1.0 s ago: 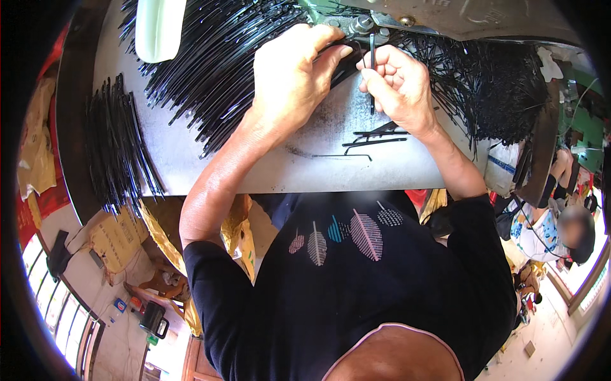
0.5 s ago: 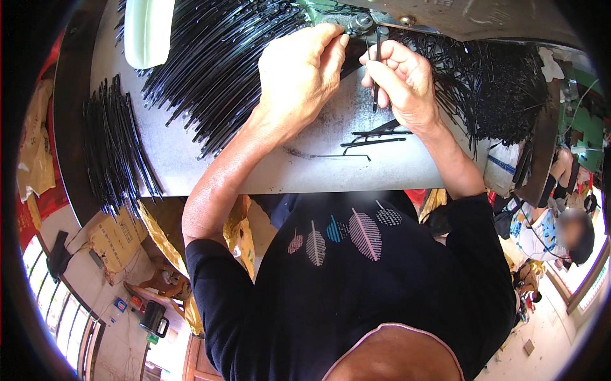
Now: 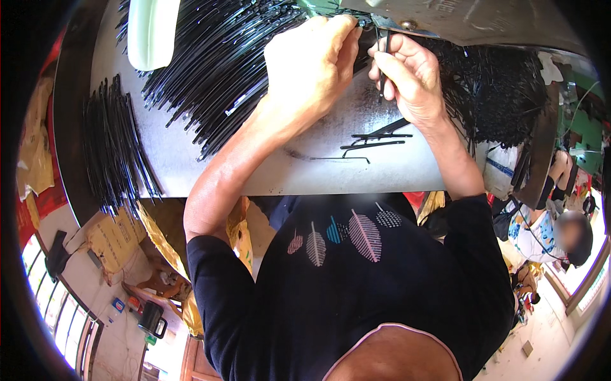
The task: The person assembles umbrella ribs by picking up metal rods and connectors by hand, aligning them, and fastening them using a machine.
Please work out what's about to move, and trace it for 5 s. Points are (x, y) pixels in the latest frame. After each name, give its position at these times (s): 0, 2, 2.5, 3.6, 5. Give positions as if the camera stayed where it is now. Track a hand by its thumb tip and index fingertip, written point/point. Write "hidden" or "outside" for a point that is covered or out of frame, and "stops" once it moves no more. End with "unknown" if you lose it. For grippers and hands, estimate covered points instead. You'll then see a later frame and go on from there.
black folding umbrella rib: (363, 48) (338, 18) (342, 21) (335, 23) (340, 104)
short black strut with wire: (385, 65) (408, 32) (412, 32) (409, 28) hidden
left hand: (358, 38)/(353, 31) (316, 17)/(330, 17) (321, 15)/(334, 20) (318, 20)/(327, 21) (361, 53)/(363, 59)
right hand: (379, 56)/(371, 53) (438, 44)/(420, 28) (438, 43)/(420, 31) (432, 36)/(411, 24) (382, 68)/(375, 55)

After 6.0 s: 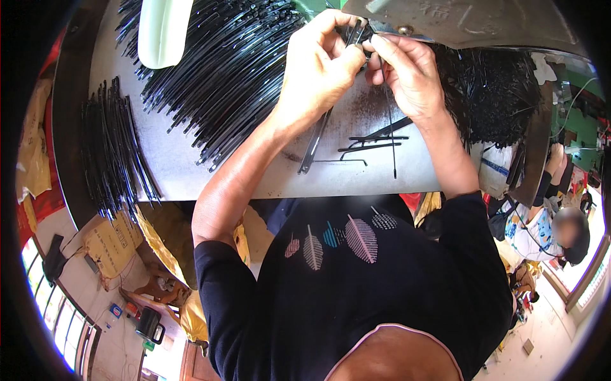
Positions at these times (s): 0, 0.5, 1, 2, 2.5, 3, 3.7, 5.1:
black folding umbrella rib: (328, 110) (329, 106) (343, 105) (353, 101) (329, 108) (164, 130) hidden hidden
thin black rod: (390, 112) (369, 61) (361, 122) (368, 119) (350, 128) (169, 136) (154, 144) (154, 144)
black folding umbrella rib: hidden hidden hidden hidden hidden hidden (311, 62) (348, 62)
short black strut with wire: (389, 129) (389, 129) hidden hidden (386, 129) (378, 102) (381, 74) (388, 66)
left hand: (359, 50)/(360, 33) (362, 50)/(358, 32) (364, 43)/(359, 29) (366, 31)/(361, 32) (363, 35)/(367, 45) (159, 64)/(142, 48) (300, 58)/(307, 40) (329, 68)/(340, 34)
right hand: (381, 43)/(367, 43) (365, 71)/(357, 95) (360, 78)/(350, 106) (374, 68)/(363, 101) (407, 122)/(401, 116) (394, 116)/(398, 110) (369, 90)/(371, 84) (373, 75)/(369, 64)

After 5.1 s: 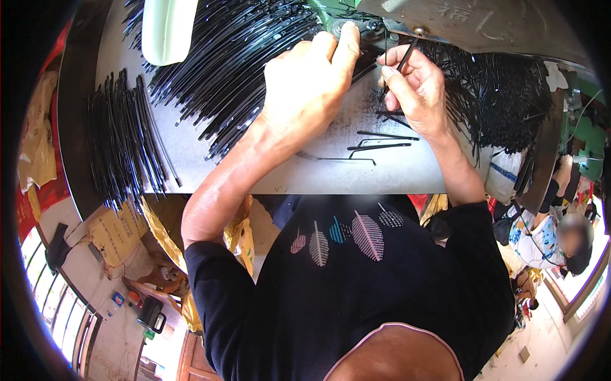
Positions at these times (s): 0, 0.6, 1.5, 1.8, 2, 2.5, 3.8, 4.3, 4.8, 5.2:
black folding umbrella rib: (361, 59) (337, 63) (347, 20) (353, 19) (351, 22) (359, 21) (341, 105) (336, 114) (339, 113) (340, 106)
short black strut with wire: (401, 65) (369, 73) (416, 39) (422, 39) (418, 42) (425, 43) hidden hidden hidden hidden
thin black rod: hidden hidden hidden hidden hidden hidden (409, 124) (403, 118) (406, 115) (423, 116)
left hand: (341, 65)/(353, 30) (329, 79)/(328, 96) (329, 17)/(342, 18) (332, 16)/(348, 19) (329, 17)/(342, 21) (338, 14)/(354, 24) (368, 54)/(368, 57) (368, 54)/(364, 32) (370, 52)/(369, 29) (372, 49)/(373, 31)
right hand: (386, 73)/(382, 62) (380, 62)/(363, 62) (442, 47)/(430, 39) (443, 49)/(431, 37) (439, 49)/(426, 37) (443, 49)/(430, 42) (381, 55)/(380, 58) (381, 49)/(374, 50) (391, 44)/(379, 44) (398, 40)/(387, 58)

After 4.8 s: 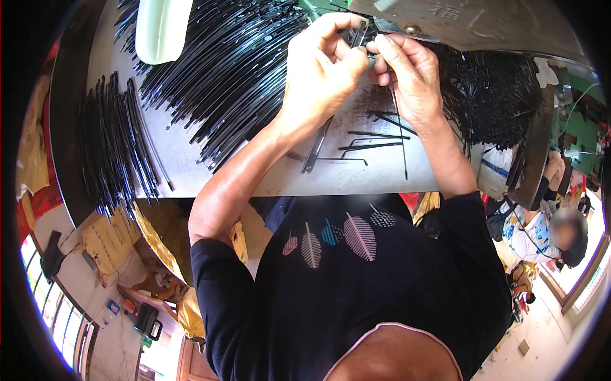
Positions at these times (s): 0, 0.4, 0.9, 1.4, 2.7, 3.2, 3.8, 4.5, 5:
black folding umbrella rib: (330, 114) (331, 107) (350, 106) (340, 102) (331, 105) (228, 108) hidden hidden hidden
thin black rod: (397, 114) (414, 115) (366, 120) (379, 120) (373, 120) hidden hidden hidden hidden
black folding umbrella rib: hidden hidden hidden hidden hidden hidden (300, 62) (349, 58) (349, 59)
short black strut with wire: (385, 113) (385, 113) (385, 113) (385, 113) (385, 113) (384, 108) (378, 97) (379, 74) (378, 73)
left hand: (361, 53)/(360, 30) (363, 50)/(364, 31) (371, 52)/(359, 37) (371, 49)/(362, 37) (368, 30)/(370, 44) (256, 38)/(249, 34) (296, 59)/(290, 53) (340, 64)/(344, 47) (339, 61)/(342, 43)
right hand: (382, 44)/(370, 44) (389, 40)/(378, 58) (360, 89)/(357, 115) (371, 88)/(362, 115) (420, 75)/(405, 82) (402, 113)/(404, 110) (382, 102)/(385, 96) (367, 79)/(365, 74) (366, 74)/(362, 70)

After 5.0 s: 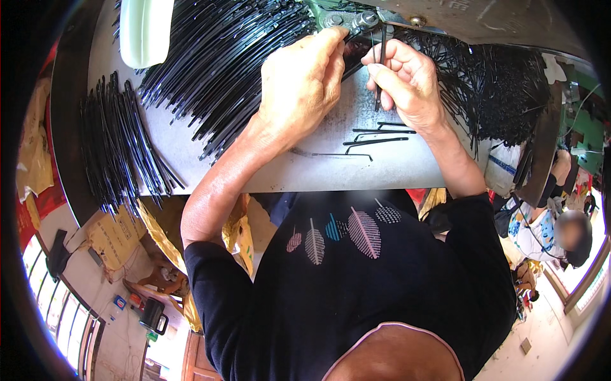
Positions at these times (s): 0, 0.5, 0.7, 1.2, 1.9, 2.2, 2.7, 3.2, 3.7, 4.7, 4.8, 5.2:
black folding umbrella rib: (351, 52) (360, 47) (359, 43) (333, 57) (350, 49) (354, 38) (347, 28) (348, 14) (348, 14) (350, 8) (344, 9) (346, 25)
short black strut with wire: (381, 67) (389, 61) (388, 57) (366, 64) (405, 45) (405, 40) (403, 36) (413, 33) (410, 36) hidden hidden hidden
left hand: (341, 54)/(344, 36) (350, 48)/(352, 32) (350, 46)/(350, 27) (325, 79)/(322, 85) (285, 54)/(303, 38) (330, 48)/(325, 24) (315, 23)/(330, 20) (325, 9)/(335, 10) (325, 15)/(332, 13) (350, 7)/(353, 12) (338, 4)/(347, 14) (323, 12)/(331, 21)
right hand: (370, 67)/(366, 63) (379, 61)/(373, 56) (381, 59)/(373, 53) (381, 46)/(361, 52) (431, 47)/(412, 41) (439, 42)/(424, 36) (438, 42)/(418, 40) (441, 43)/(424, 32) (438, 42)/(418, 29) (443, 40)/(420, 38) (438, 41)/(412, 42) (505, 116)/(509, 108)

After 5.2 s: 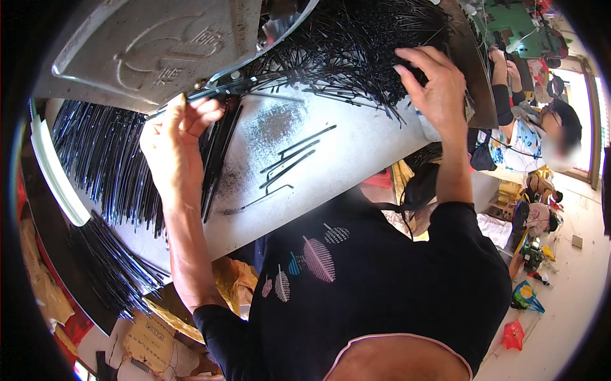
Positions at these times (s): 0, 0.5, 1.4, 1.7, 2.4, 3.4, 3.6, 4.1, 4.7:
black folding umbrella rib: (202, 95) (237, 163) (226, 161) (228, 167) (229, 161) (223, 163) (224, 163) (233, 153) (214, 167)
thin black rod: hidden (377, 68) (322, 116) (302, 137) (288, 132) (295, 125) (285, 134) (260, 157) (237, 172)
left hand: (179, 99)/(192, 99) (195, 132)/(208, 126) (215, 114)/(222, 114) (225, 110)/(222, 102) (219, 103)/(214, 83) (217, 100)/(215, 79) (221, 101)/(215, 81) (219, 86)/(208, 80) (214, 86)/(216, 99)
right hand: (399, 68)/(398, 58) (369, 46)/(371, 40) (255, 102)/(242, 96) (236, 93)/(241, 96) (234, 84)/(231, 93) (235, 75)/(239, 95) (237, 90)/(248, 114) (231, 124)/(244, 149) (281, 126)/(279, 123)

